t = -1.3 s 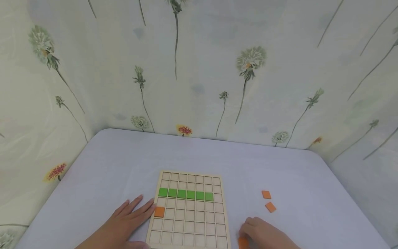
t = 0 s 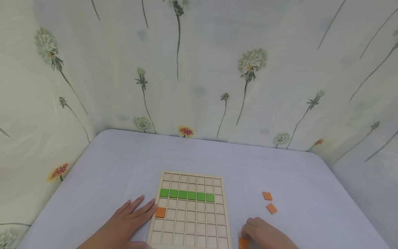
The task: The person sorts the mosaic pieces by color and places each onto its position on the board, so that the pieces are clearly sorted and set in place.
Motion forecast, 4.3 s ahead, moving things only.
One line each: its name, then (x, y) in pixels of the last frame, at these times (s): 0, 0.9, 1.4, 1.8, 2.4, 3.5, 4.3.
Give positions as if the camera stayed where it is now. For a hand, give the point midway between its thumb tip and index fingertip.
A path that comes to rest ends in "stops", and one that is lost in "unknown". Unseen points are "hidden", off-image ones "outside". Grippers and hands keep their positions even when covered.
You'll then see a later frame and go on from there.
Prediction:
orange square mosaic tile: (243, 243) (241, 237) (234, 230) (228, 225) (215, 222) (194, 219) (181, 211)
right hand: (249, 243) (247, 235) (240, 229) (233, 223) (222, 220) (201, 217) (188, 210)

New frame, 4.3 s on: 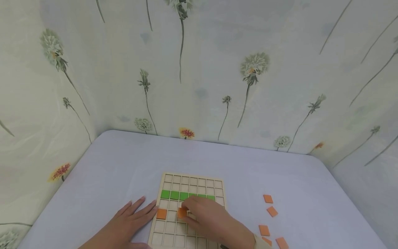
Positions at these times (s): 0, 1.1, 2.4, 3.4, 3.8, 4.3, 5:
orange square mosaic tile: (182, 212) (171, 215) stops
right hand: (189, 211) (183, 213) (187, 218) (193, 225) (195, 230) (199, 228) (211, 222)

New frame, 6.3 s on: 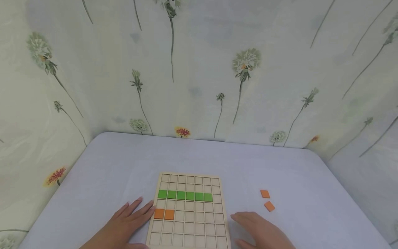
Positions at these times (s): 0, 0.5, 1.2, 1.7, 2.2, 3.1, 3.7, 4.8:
right hand: (239, 224) (253, 229) (265, 236) (268, 238) (268, 232) stops

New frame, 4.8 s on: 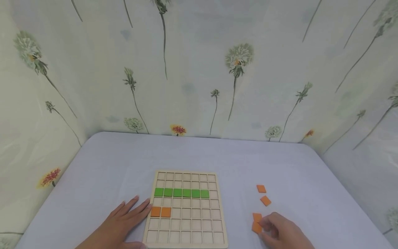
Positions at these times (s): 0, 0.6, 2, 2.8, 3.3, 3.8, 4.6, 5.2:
orange square mosaic tile: (257, 228) (256, 228) (256, 227) (252, 230) (249, 228) (238, 222) (217, 214) (203, 211)
right hand: (265, 226) (265, 227) (265, 227) (260, 230) (257, 228) (248, 222) (227, 212) (213, 211)

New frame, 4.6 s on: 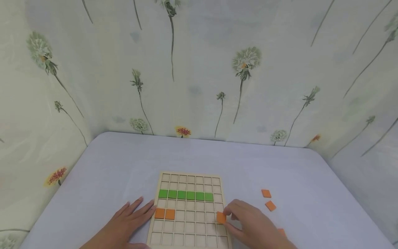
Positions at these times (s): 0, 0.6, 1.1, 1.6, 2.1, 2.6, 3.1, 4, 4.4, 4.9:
orange square mosaic tile: (221, 218) (207, 215) (191, 217) (183, 215) stops
right hand: (232, 216) (218, 214) (202, 214) (194, 213) (193, 213) (192, 212) (193, 212) (195, 215) (206, 214) (215, 216)

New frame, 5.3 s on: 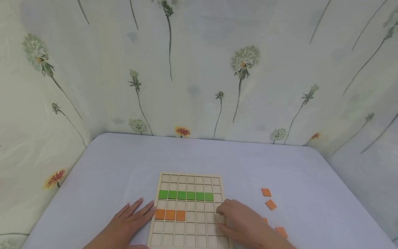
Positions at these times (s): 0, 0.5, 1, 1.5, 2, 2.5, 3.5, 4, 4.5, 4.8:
right hand: (226, 216) (241, 218) (255, 218) (265, 218) (268, 220) (270, 221) (268, 220) (268, 218) (265, 217) (264, 217)

